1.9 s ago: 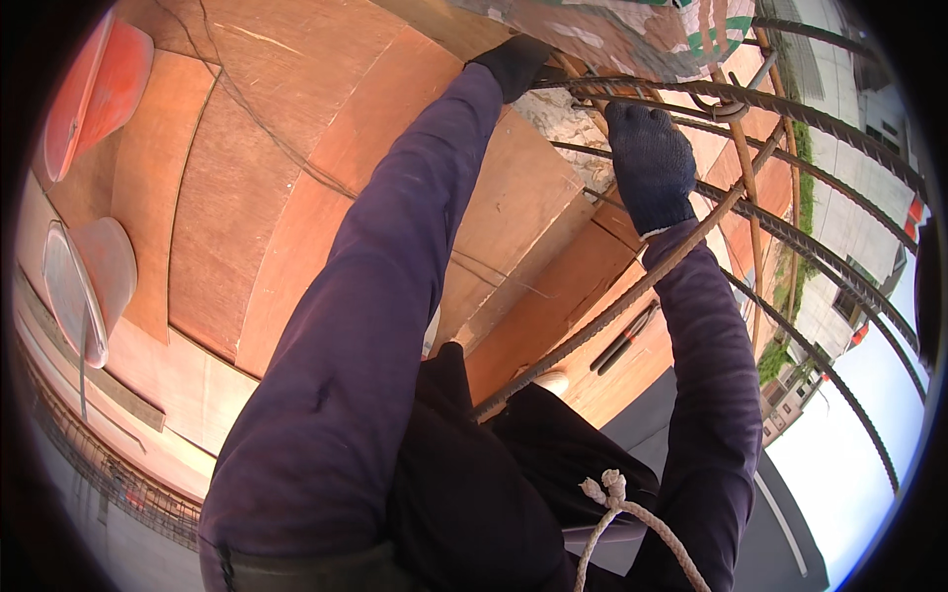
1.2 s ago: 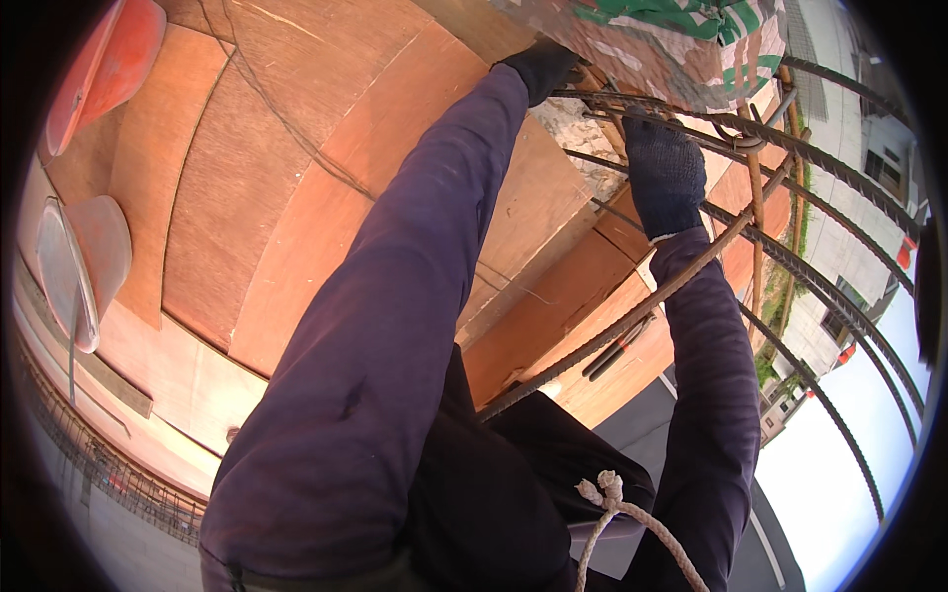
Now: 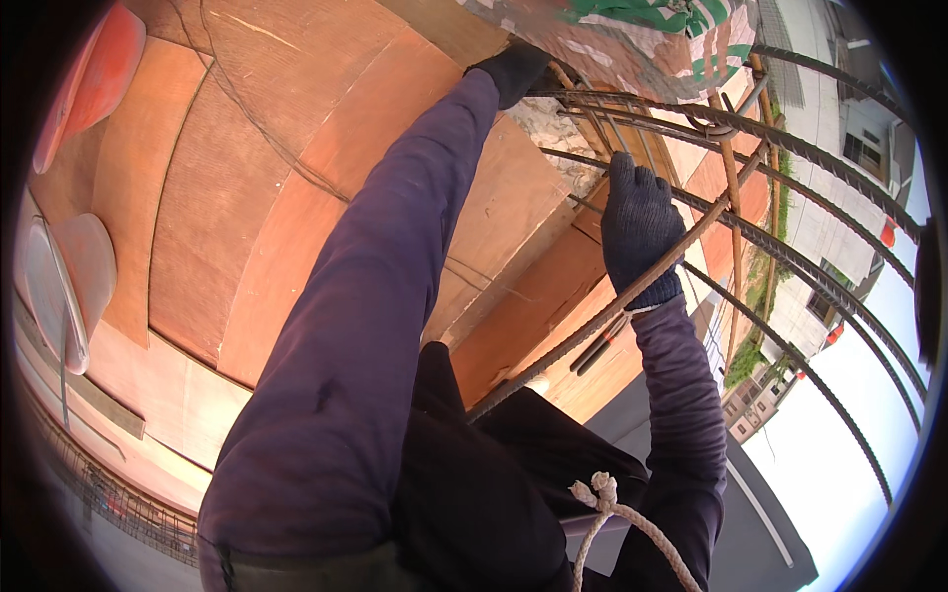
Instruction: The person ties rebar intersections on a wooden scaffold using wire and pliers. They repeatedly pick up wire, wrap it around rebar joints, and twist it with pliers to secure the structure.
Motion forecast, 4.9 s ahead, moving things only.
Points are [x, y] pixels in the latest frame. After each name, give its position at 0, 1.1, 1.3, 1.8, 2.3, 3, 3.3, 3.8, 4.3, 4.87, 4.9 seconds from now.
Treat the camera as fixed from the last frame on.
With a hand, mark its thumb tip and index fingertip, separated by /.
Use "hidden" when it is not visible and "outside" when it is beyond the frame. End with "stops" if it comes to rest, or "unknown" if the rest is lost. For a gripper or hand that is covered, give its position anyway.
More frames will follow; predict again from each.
thin tie wire strand: hidden hidden hidden hidden hidden hidden hidden [556, 103] [550, 102] [542, 117] [542, 120]
right hand: [623, 191]/[624, 170] [583, 121]/[586, 110] [573, 122]/[578, 111] [584, 113]/[577, 98] [574, 112]/[575, 111] [568, 120]/[567, 104] [563, 123]/[564, 107] [564, 121]/[565, 108] [568, 122]/[578, 93] [535, 138]/[537, 130] [530, 137]/[533, 131]

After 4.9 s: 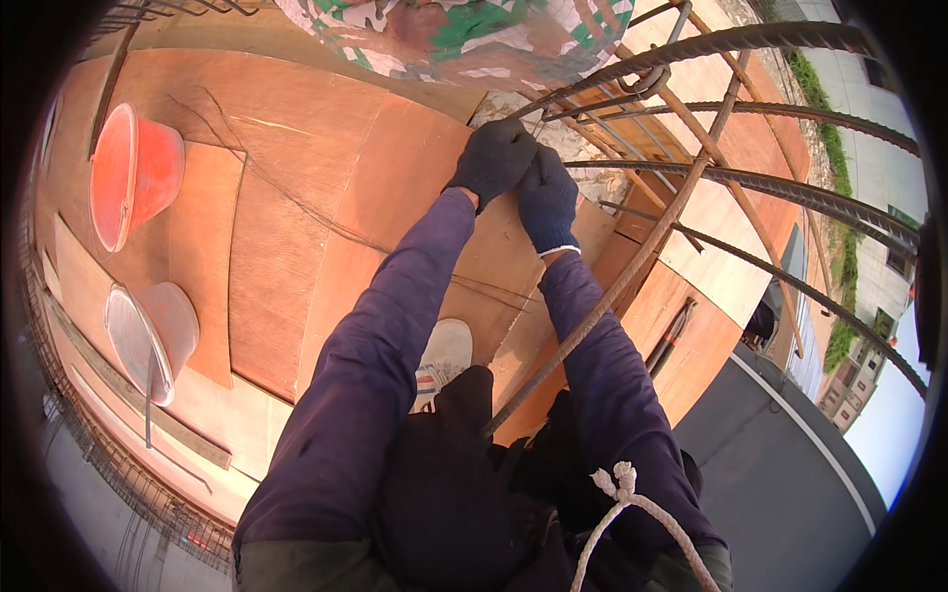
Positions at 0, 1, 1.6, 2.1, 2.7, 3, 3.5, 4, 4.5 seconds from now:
pliers with black and orange handles: [671, 336] [671, 336] [671, 336] [671, 336] [671, 336] [671, 336] [669, 334] [650, 320] [576, 197]
thin tie wire strand: [536, 138] [530, 198] [537, 122] [536, 142] [546, 202] [551, 234] [537, 204] [506, 231] [510, 252]
left hand: [526, 137]/[520, 144] [530, 138]/[535, 142] [561, 166]/[545, 140] [531, 160]/[524, 155] [564, 143]/[544, 144] [533, 154]/[526, 160] [521, 111]/[526, 117] [537, 126]/[528, 125] [538, 135]/[527, 132]
right hand: [530, 157]/[533, 150] [539, 134]/[537, 141] [524, 142]/[518, 129] [550, 135]/[544, 146] [517, 171]/[520, 162] [600, 262]/[598, 264] [642, 351]/[667, 344] [624, 337]/[625, 321] [549, 213]/[569, 185]

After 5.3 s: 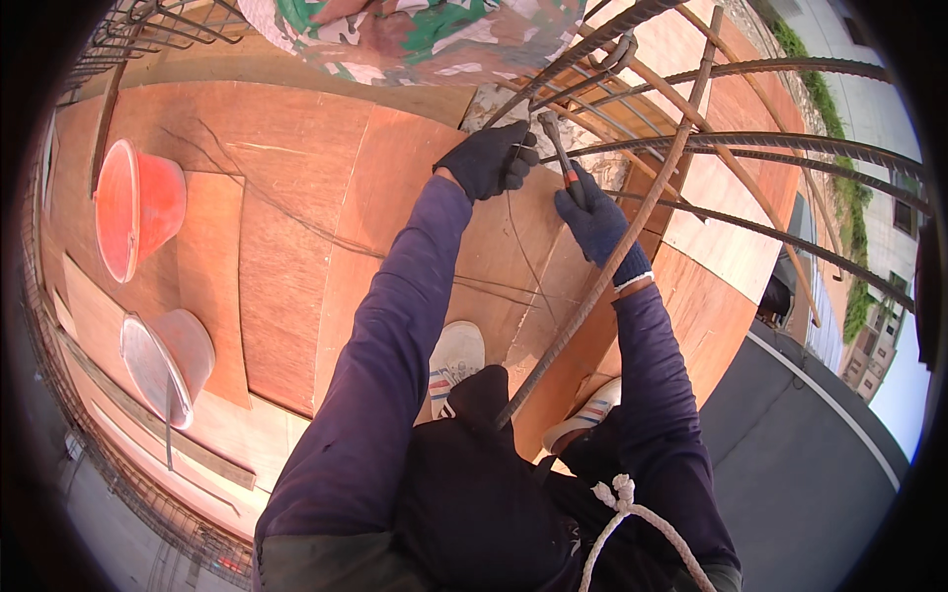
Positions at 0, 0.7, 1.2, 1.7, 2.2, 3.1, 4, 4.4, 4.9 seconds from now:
pliers with black and orange handles: [569, 173] [554, 179] [545, 183] [536, 183] [543, 179] [535, 180] [531, 192] [538, 185] [531, 182]
thin tie wire strand: [514, 229] [517, 246] [522, 245] [516, 184] [517, 178] [517, 170] [509, 181] [501, 178] [521, 181]
left hand: [522, 124]/[532, 139] [525, 128]/[515, 137] [517, 133]/[513, 135] [515, 136]/[513, 135] [520, 139]/[513, 132] [526, 118]/[514, 87] [541, 116]/[514, 111] [533, 109]/[514, 100] [500, 103]/[496, 84]
right hand: [559, 194]/[570, 171] [542, 198]/[553, 174] [531, 204]/[545, 195] [515, 201]/[526, 190] [515, 200]/[532, 169] [498, 202]/[523, 175] [488, 223]/[501, 200] [493, 215]/[508, 198] [485, 209]/[505, 180]

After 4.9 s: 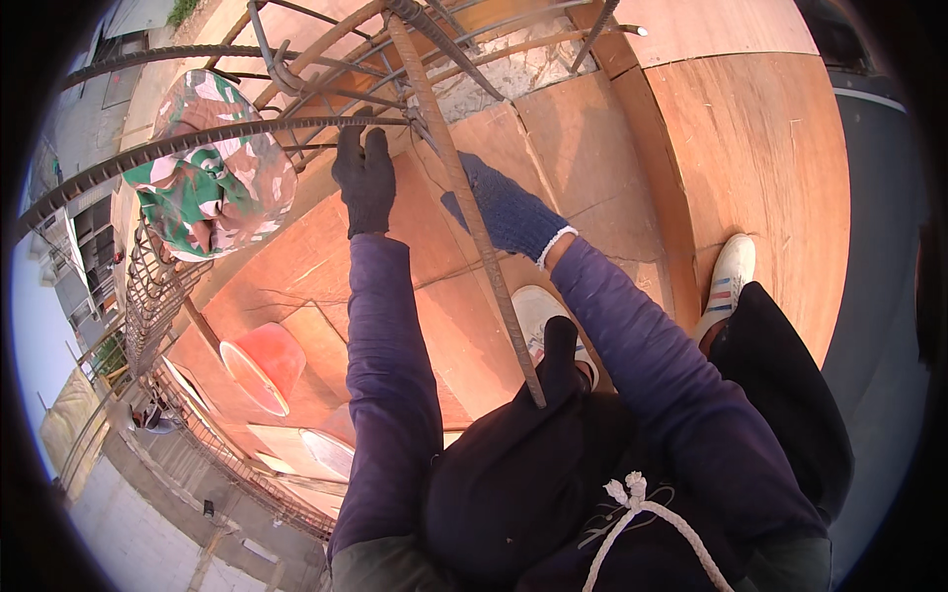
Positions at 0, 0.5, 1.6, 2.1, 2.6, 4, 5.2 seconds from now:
pliers with black and orange handles: [441, 155] [448, 156] [458, 152] [450, 158] [450, 170] [470, 166] [469, 161]
left hand: [380, 121]/[368, 111] [375, 125]/[362, 111] [343, 118]/[348, 111] [318, 67]/[328, 62] [332, 64]/[341, 65] [465, 127]/[472, 142] [448, 127]/[457, 133]
right hand: [449, 198]/[453, 157] [453, 197]/[455, 157] [458, 190]/[462, 158] [448, 191]/[450, 143] [442, 204]/[449, 192] [481, 219]/[488, 208] [496, 203]/[505, 164]

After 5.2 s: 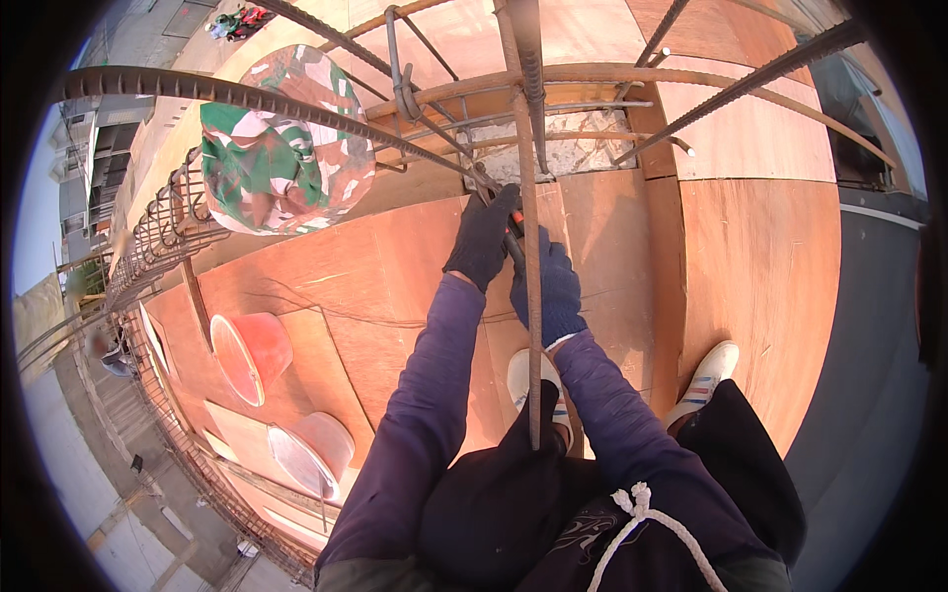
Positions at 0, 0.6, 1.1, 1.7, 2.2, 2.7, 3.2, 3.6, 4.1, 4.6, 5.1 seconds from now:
pliers with black and orange handles: [511, 222] [514, 220] [510, 230] [487, 224] [477, 222] [482, 222] [480, 225] [477, 226] [479, 224] [479, 220] [487, 225]
left hand: [503, 187]/[507, 193] [480, 150]/[450, 144] [467, 154]/[466, 148] [432, 139]/[439, 134] [431, 144]/[440, 136] [441, 165]/[443, 142] [437, 150]/[441, 139] [441, 149]/[447, 141] [445, 145]/[449, 142] [446, 194]/[428, 188] [408, 119]/[404, 121]
right hand: [523, 266]/[542, 234] [526, 264]/[544, 224] [516, 270]/[537, 233] [491, 272]/[510, 229] [472, 270]/[496, 227] [478, 271]/[501, 229] [475, 269]/[503, 235] [474, 269]/[497, 260] [472, 270]/[494, 265] [479, 267]/[499, 257] [488, 266]/[506, 256]

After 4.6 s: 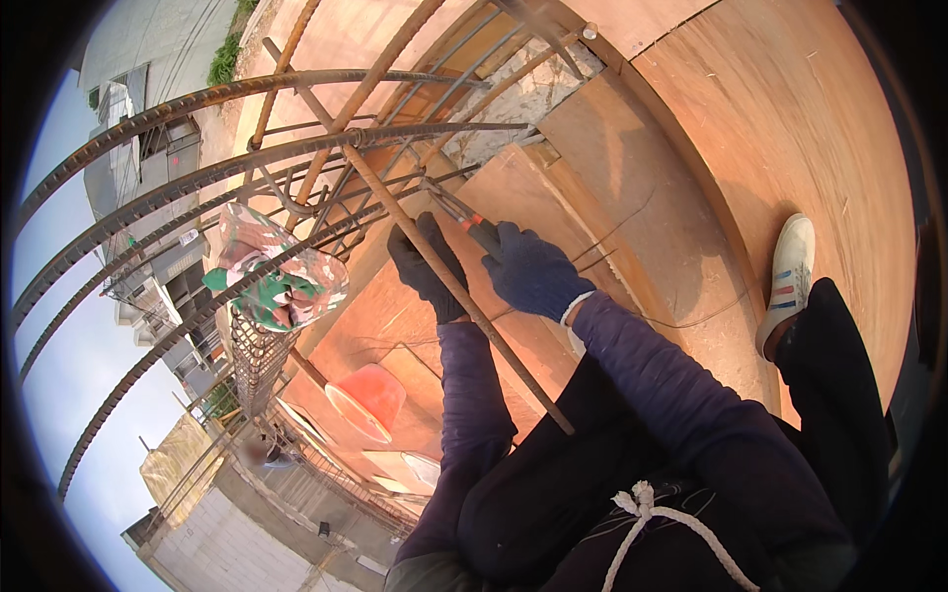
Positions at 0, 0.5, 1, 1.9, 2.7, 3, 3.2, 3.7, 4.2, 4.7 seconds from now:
pliers with black and orange handles: [468, 219] [477, 219] [463, 215] [483, 214] [495, 182] [498, 193] [494, 173] [494, 259] [538, 228] [748, 88]
thin tie wire strand: hidden hidden hidden hidden hidden hidden hidden hidden [457, 272] [399, 341]
left hand: [425, 215]/[412, 217] [367, 168]/[368, 170] [367, 148]/[364, 152] [390, 166]/[385, 160] [490, 158]/[506, 172] [471, 157]/[493, 172] [482, 149]/[500, 165] [453, 244]/[476, 233] [473, 269]/[480, 254] [428, 352]/[438, 321]
right hand: [489, 261]/[507, 240] [496, 256]/[512, 236] [485, 264]/[499, 231] [506, 234]/[484, 260] [534, 230]/[544, 226] [542, 234]/[548, 231] [544, 223]/[552, 214] [545, 286]/[540, 257] [588, 259]/[582, 240] [786, 140]/[774, 85]

